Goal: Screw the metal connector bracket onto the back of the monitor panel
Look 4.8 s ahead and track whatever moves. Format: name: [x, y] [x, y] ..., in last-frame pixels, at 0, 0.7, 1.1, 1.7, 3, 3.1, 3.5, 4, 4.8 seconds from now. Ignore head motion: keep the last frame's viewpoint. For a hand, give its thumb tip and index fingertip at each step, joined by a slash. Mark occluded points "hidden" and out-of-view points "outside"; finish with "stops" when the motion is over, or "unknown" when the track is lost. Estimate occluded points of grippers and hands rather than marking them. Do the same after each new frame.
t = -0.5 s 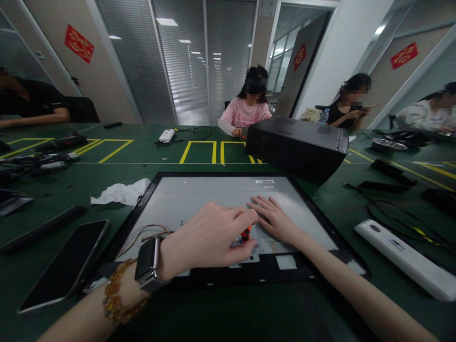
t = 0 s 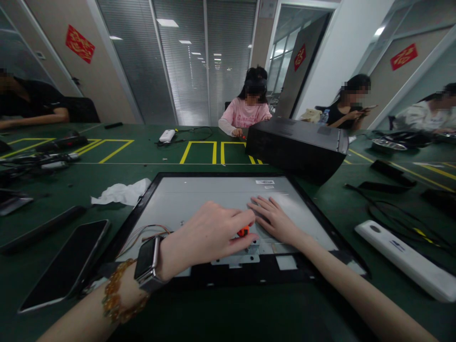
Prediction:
left hand: [253, 236]/[246, 230] [252, 233]/[247, 229] [245, 235]/[249, 231] [258, 232]/[240, 224] [252, 238]/[257, 236] [258, 237]/[251, 232] [248, 234]/[253, 231] [254, 225]/[244, 224] [251, 228]/[254, 230]

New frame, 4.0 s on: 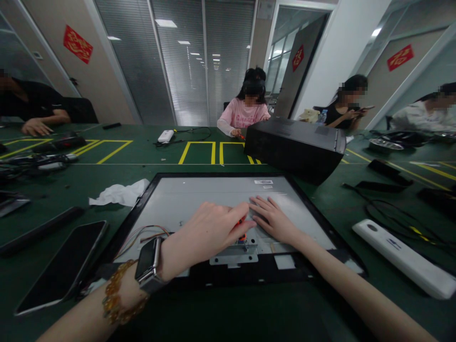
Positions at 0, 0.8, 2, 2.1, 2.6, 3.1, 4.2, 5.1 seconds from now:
left hand: [251, 225]/[241, 224] [248, 228]/[251, 229] [250, 242]/[247, 236] [244, 241]/[248, 237] [264, 245]/[236, 235] [249, 233]/[252, 237] [265, 241]/[238, 228] [266, 239]/[238, 233]

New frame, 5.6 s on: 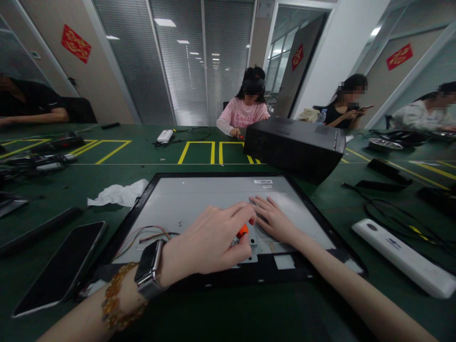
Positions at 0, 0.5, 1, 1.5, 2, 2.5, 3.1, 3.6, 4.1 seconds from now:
orange and black screwdriver: [242, 232] [241, 226] [242, 231] [241, 227] [229, 220] [208, 222] [208, 225] stops
left hand: [243, 236]/[252, 230] [249, 227]/[246, 223] [245, 233]/[250, 225] [243, 228]/[243, 224] [234, 221]/[235, 219] [210, 213]/[204, 223] [213, 217]/[205, 227] stops

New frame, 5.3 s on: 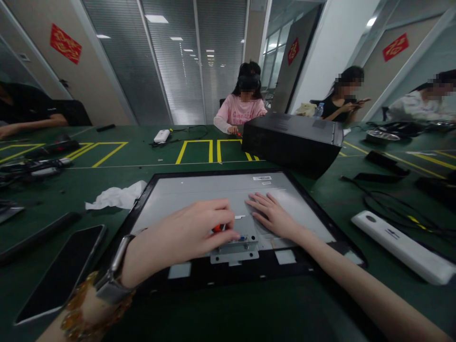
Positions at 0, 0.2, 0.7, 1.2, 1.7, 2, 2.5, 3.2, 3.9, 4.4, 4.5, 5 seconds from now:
orange and black screwdriver: [217, 230] [226, 232] [212, 227] [207, 220] [201, 218] [200, 225] [204, 223] [198, 226] [201, 219] [212, 215] stops
left hand: [235, 233]/[227, 239] [232, 231]/[244, 232] [221, 213]/[209, 218] [222, 220]/[206, 222] [209, 217]/[202, 222] [210, 211]/[201, 220] [219, 216]/[202, 219] [212, 215]/[194, 225] [200, 213]/[201, 219] [211, 215]/[213, 215] stops

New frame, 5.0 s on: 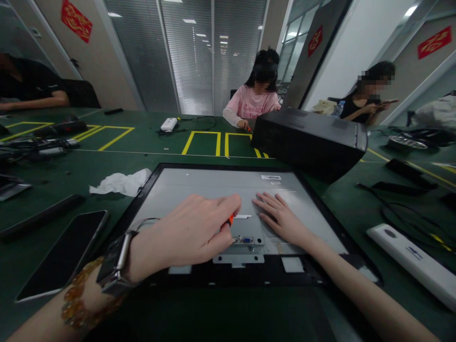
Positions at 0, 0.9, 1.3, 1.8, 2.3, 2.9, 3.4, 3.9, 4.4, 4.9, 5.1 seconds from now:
orange and black screwdriver: [229, 222] [230, 223] [230, 222] [228, 223] [227, 230] [228, 223] [230, 224] [226, 226] [219, 228] [212, 231] [216, 228]
left hand: [225, 225]/[229, 225] [231, 225]/[231, 225] [233, 223]/[232, 221] [232, 222]/[232, 221] [231, 227]/[231, 225] [230, 224]/[229, 220] [227, 223]/[227, 225] [224, 230]/[224, 230] [230, 233]/[215, 236] [214, 230]/[211, 235] [215, 227]/[212, 233]

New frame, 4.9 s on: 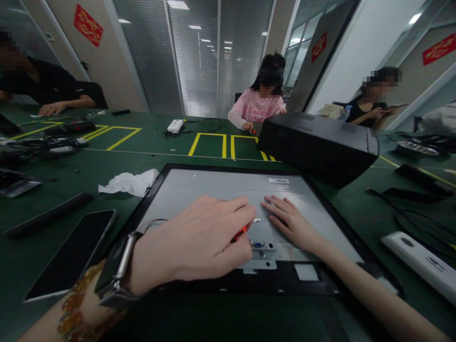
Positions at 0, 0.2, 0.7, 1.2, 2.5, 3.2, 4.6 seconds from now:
left hand: [243, 232]/[239, 238] [244, 229]/[240, 235] [265, 234]/[240, 232] [255, 227]/[245, 234] [249, 221]/[241, 221] [260, 230]/[238, 230] [242, 229]/[245, 229]

